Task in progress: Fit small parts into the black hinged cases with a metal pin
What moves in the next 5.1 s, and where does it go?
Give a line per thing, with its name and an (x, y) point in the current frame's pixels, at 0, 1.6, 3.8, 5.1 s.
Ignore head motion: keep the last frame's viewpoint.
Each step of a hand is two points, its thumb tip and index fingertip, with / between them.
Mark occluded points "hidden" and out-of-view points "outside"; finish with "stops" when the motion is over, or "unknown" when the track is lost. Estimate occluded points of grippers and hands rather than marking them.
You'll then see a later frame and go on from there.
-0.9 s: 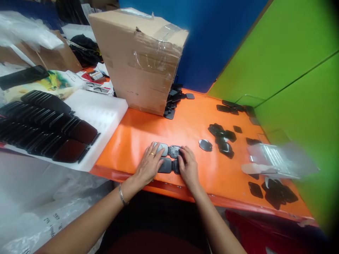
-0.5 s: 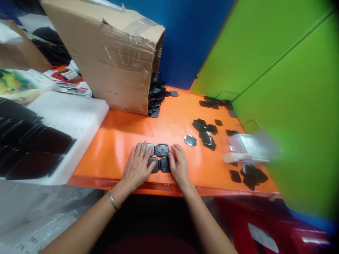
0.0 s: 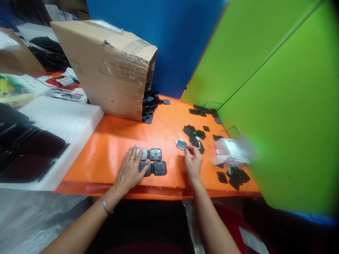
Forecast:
left hand: (148, 165)/(142, 151) (146, 166)/(146, 150) (159, 147)/(156, 136) (151, 144)/(148, 134)
right hand: (186, 150)/(185, 148) (164, 101)/(163, 103) unknown

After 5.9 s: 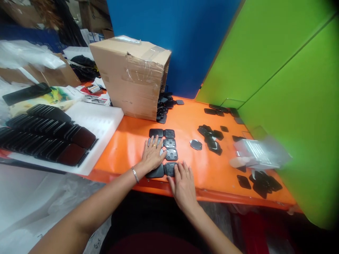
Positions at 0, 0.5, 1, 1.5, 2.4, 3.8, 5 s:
black hinged case: (163, 133) (163, 133) (163, 133) (163, 133) (170, 128) (186, 126) (186, 126)
small translucent squeeze bottle: (239, 162) (239, 162) (239, 162) (239, 162) (241, 159) (229, 156) (231, 156)
flat black square piece: (242, 169) (242, 169) (242, 169) (242, 169) hidden hidden (227, 171)
left hand: (167, 151)/(163, 138) (168, 157)/(164, 143) (169, 159)/(164, 145) (166, 160)/(163, 147) (171, 131)/(168, 128) (150, 156)/(151, 151) (224, 187)/(224, 173)
right hand: (170, 175)/(174, 164) (169, 161)/(172, 152) (165, 141)/(166, 133) (216, 162)/(219, 160) (235, 161)/(237, 166) (235, 152)/(232, 150) (227, 169)/(232, 171)

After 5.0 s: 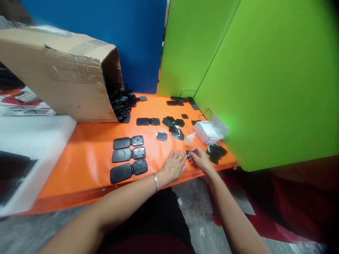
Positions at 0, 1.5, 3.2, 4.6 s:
pen-shaped metal pin tool: hidden hidden (219, 130) (176, 156)
left hand: (187, 167)/(187, 156) (187, 167)/(187, 156) (187, 167)/(187, 155) (135, 171)/(137, 164)
right hand: (187, 152)/(191, 152) (214, 134)/(215, 136) (235, 130)/(231, 131) (165, 160)/(168, 159)

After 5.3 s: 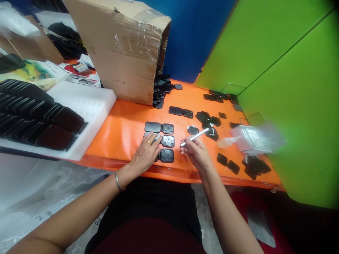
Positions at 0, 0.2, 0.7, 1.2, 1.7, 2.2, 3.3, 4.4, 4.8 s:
pen-shaped metal pin tool: (195, 137) (181, 130) (192, 149) (181, 157) (176, 153) (179, 156) (169, 155) (183, 146) (176, 147)
left hand: (161, 149)/(163, 139) (164, 150)/(163, 137) (164, 157)/(164, 148) (162, 160)/(164, 153) (161, 159)/(165, 154) (161, 159)/(165, 155) (159, 159)/(163, 153) (160, 160)/(165, 156) (161, 160)/(168, 155)
right hand: (186, 140)/(187, 141) (172, 133)/(174, 134) (178, 152)/(181, 151) (171, 158)/(172, 159) (171, 160)/(170, 160) (175, 166)/(177, 167) (163, 159)/(163, 160) (170, 151)/(173, 151) (170, 152)/(170, 152)

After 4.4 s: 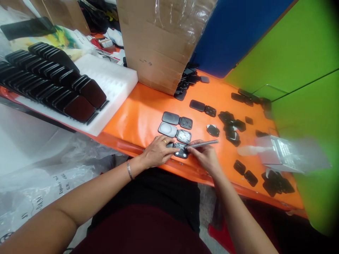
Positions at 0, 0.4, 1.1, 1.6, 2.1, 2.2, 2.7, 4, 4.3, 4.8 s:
pen-shaped metal pin tool: (202, 144) (194, 143) (193, 143) (205, 151) (194, 144) (193, 143) (188, 141) (189, 150) (191, 148) (191, 144)
right hand: (187, 146)/(189, 147) (186, 147)/(186, 147) (188, 147)/(187, 149) (199, 160)/(202, 161) (182, 145)/(184, 146) (181, 145)/(183, 145) (181, 147)/(179, 146) (183, 151)/(182, 152) stops

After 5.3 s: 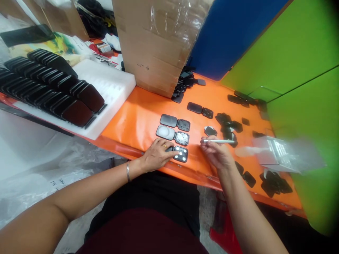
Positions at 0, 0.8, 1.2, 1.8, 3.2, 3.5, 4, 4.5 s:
black hinged case: (174, 152) (130, 122) stops
black hinged case: (174, 135) (174, 135) (176, 146) stops
pen-shaped metal pin tool: (218, 141) (212, 146) (211, 149) (189, 150) (204, 148) (188, 148) (185, 150) (187, 146)
left hand: (172, 155)/(179, 153) (162, 132)/(166, 129) (178, 151)/(182, 145) (177, 151)/(181, 146) (175, 151)/(180, 148) (175, 150)/(178, 147) (175, 150)/(179, 150) (176, 152)/(178, 152)
right hand: (206, 141)/(208, 142) (199, 145)/(200, 143) (196, 149)/(196, 148) (180, 151)/(180, 151) (188, 154)/(189, 152) (177, 151)/(179, 152) (180, 153)/(179, 152) (180, 152)/(180, 152)

